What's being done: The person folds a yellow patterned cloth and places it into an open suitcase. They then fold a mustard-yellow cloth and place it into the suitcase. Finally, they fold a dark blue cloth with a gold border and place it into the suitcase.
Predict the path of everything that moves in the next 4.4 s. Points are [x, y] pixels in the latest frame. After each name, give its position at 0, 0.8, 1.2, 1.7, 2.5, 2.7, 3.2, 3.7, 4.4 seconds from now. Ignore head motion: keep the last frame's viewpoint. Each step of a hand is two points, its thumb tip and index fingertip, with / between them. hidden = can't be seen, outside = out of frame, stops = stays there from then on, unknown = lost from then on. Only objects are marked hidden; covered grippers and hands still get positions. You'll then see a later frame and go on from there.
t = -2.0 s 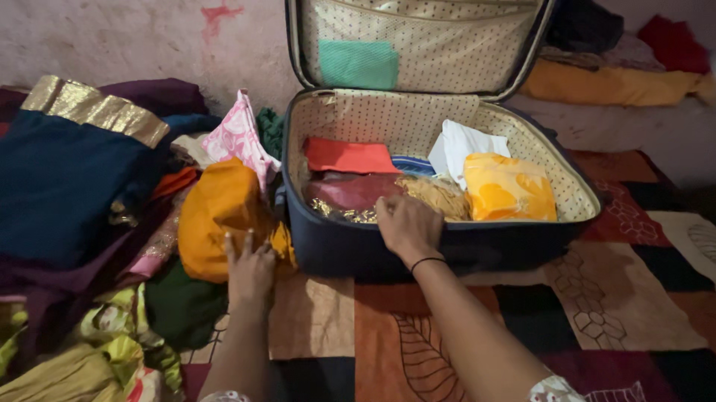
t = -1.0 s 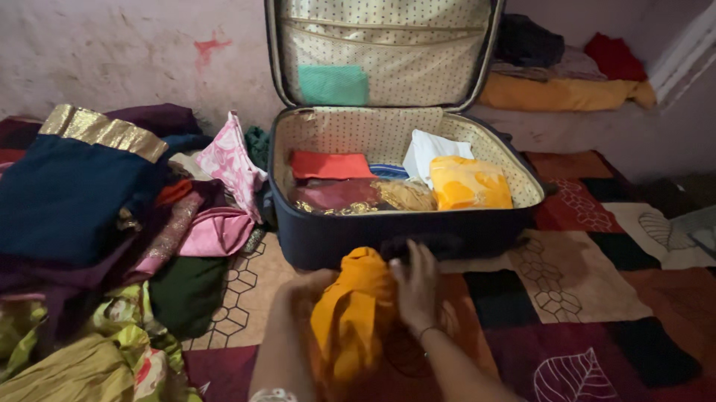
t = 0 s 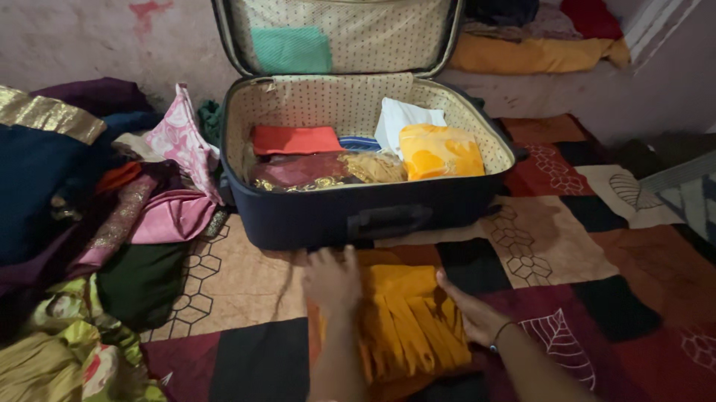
mustard-yellow garment: [397, 320] [391, 323] [386, 325] [370, 330] [303, 339] [306, 336] [320, 316] [316, 300] [373, 267]
left hand: [349, 249]/[326, 256] [374, 276]/[351, 261] [326, 268]/[309, 268] [289, 262]/[309, 275] [299, 296]/[273, 272] [328, 330]/[306, 289] [247, 230]/[244, 239] [276, 176]/[282, 187] [325, 115]/[330, 127]
right hand: [443, 276]/[428, 286] [419, 282]/[438, 282] [418, 317]/[439, 320] [342, 291]/[355, 281] [357, 272]/[364, 264] [361, 296]/[379, 267] [404, 259]/[412, 259] [364, 296]/[346, 270] [431, 223]/[431, 214]

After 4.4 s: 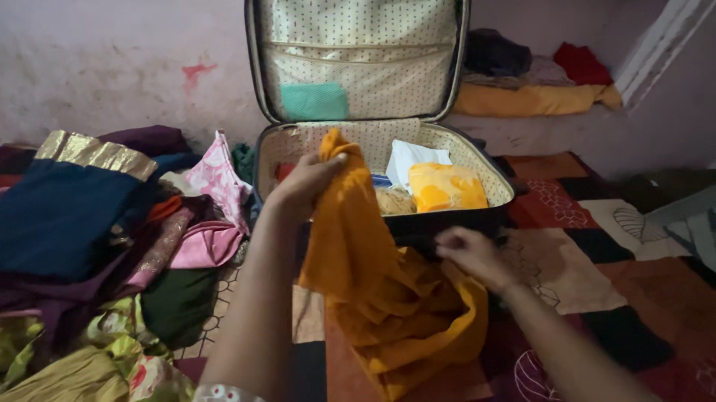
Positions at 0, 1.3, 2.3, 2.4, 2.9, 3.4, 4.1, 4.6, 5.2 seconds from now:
mustard-yellow garment: [386, 290] [392, 292] [667, 227] [707, 231] [555, 324] [474, 355] [461, 354] [456, 354] [452, 339]
left hand: [345, 156]/[349, 166] [353, 208]/[348, 199] [565, 206]/[577, 183] [542, 228]/[560, 205] [397, 282]/[404, 271] [309, 299]/[300, 289] [306, 295]/[295, 281] [347, 298]/[336, 302] [355, 275]/[358, 260]
right hand: [440, 252]/[440, 243] [462, 306]/[469, 287] [632, 261]/[664, 239] [649, 286]/[686, 268] [453, 353]/[457, 339] outside/[339, 380] [489, 330]/[498, 315] [535, 356]/[536, 354] [506, 253]/[506, 252]

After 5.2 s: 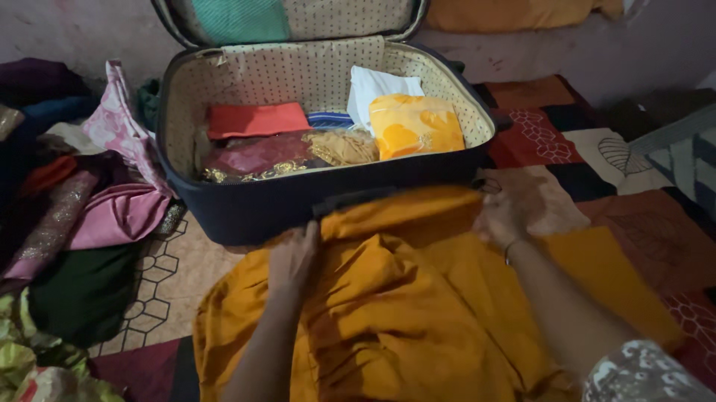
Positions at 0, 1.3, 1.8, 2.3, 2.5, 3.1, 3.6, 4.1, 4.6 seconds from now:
mustard-yellow garment: [420, 307] [436, 313] [435, 316] [425, 319] [422, 311] [409, 177] [441, 150] [386, 169] [392, 110]
left hand: [307, 242]/[310, 224] [253, 282]/[202, 298] [234, 275]/[231, 290] [210, 291]/[189, 309] [213, 287]/[188, 304] [209, 9]/outside outside [186, 41]/[176, 24] outside
right hand: [483, 206]/[483, 204] [465, 246]/[474, 254] [401, 290]/[401, 287] [388, 263]/[392, 284] [353, 288]/[372, 283] [526, 8]/[538, 25] outside [489, 41]/[509, 18] outside

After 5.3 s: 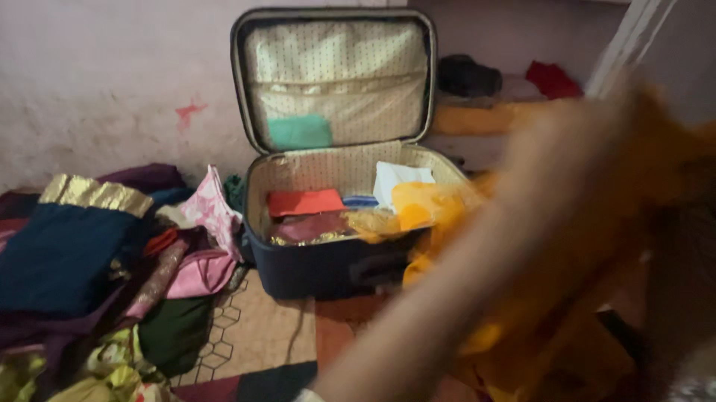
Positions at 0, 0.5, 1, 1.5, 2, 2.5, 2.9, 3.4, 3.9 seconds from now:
mustard-yellow garment: [559, 268] [408, 348] [378, 377] [366, 318] [389, 385] [390, 401] [387, 392] [377, 390] [387, 385]
left hand: [604, 112]/[625, 63] [303, 316]/[288, 320] [226, 342]/[207, 353] [223, 253]/[216, 259] outside [306, 353]/[291, 330] [273, 357]/[249, 346] [428, 328]/[405, 308] [453, 318]/[426, 297]
right hand: [657, 46]/[678, 40] [439, 214]/[449, 211] [370, 287]/[373, 280] [402, 222]/[421, 207] outside [347, 391]/[351, 381] [541, 314]/[566, 330] [546, 312]/[546, 313] [590, 337]/[593, 352]

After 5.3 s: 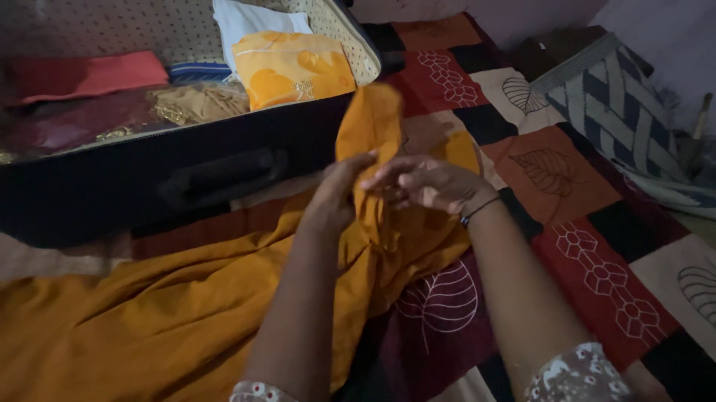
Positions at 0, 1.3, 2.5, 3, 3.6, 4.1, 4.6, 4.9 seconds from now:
mustard-yellow garment: [263, 307] [272, 265] [303, 266] [324, 255] [340, 246] [343, 244] [350, 233] [346, 238]
left hand: [367, 142]/[381, 146] [316, 192]/[343, 190] [332, 216]/[361, 219] [351, 199]/[371, 207] [372, 194]/[412, 205] [382, 169]/[418, 181] [458, 164]/[436, 174] [441, 154]/[436, 169]
right hand: [399, 179]/[382, 174] [435, 195]/[443, 193] [495, 179]/[482, 174] [506, 172]/[514, 166] [512, 161]/[514, 162] [504, 157]/[506, 160] [439, 150]/[437, 150] [435, 171]/[433, 169]

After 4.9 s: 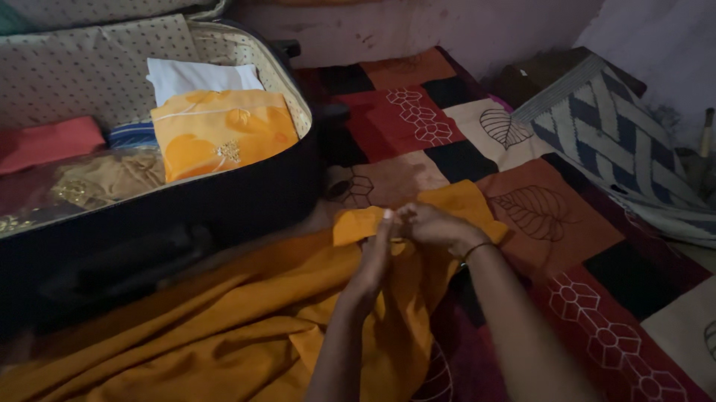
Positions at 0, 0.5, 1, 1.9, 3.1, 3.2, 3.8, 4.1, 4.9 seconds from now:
mustard-yellow garment: [285, 318] [300, 309] [296, 302] [298, 297] [299, 308] [296, 309] [282, 311] [259, 316] [165, 379]
left hand: [387, 215]/[395, 225] [399, 213]/[380, 209] [412, 261]/[380, 236] [427, 310]/[435, 297] [323, 236]/[325, 239] [325, 238]/[325, 241] [346, 236]/[322, 213] [345, 247]/[317, 233] [311, 370]/[284, 317]
right hand: [390, 230]/[392, 224] [472, 175]/[473, 172] [498, 213]/[502, 219] [499, 216]/[509, 207] [446, 189]/[459, 173] [438, 202]/[451, 184] [418, 198]/[430, 183] [403, 209]/[416, 191] [367, 329]/[367, 312]

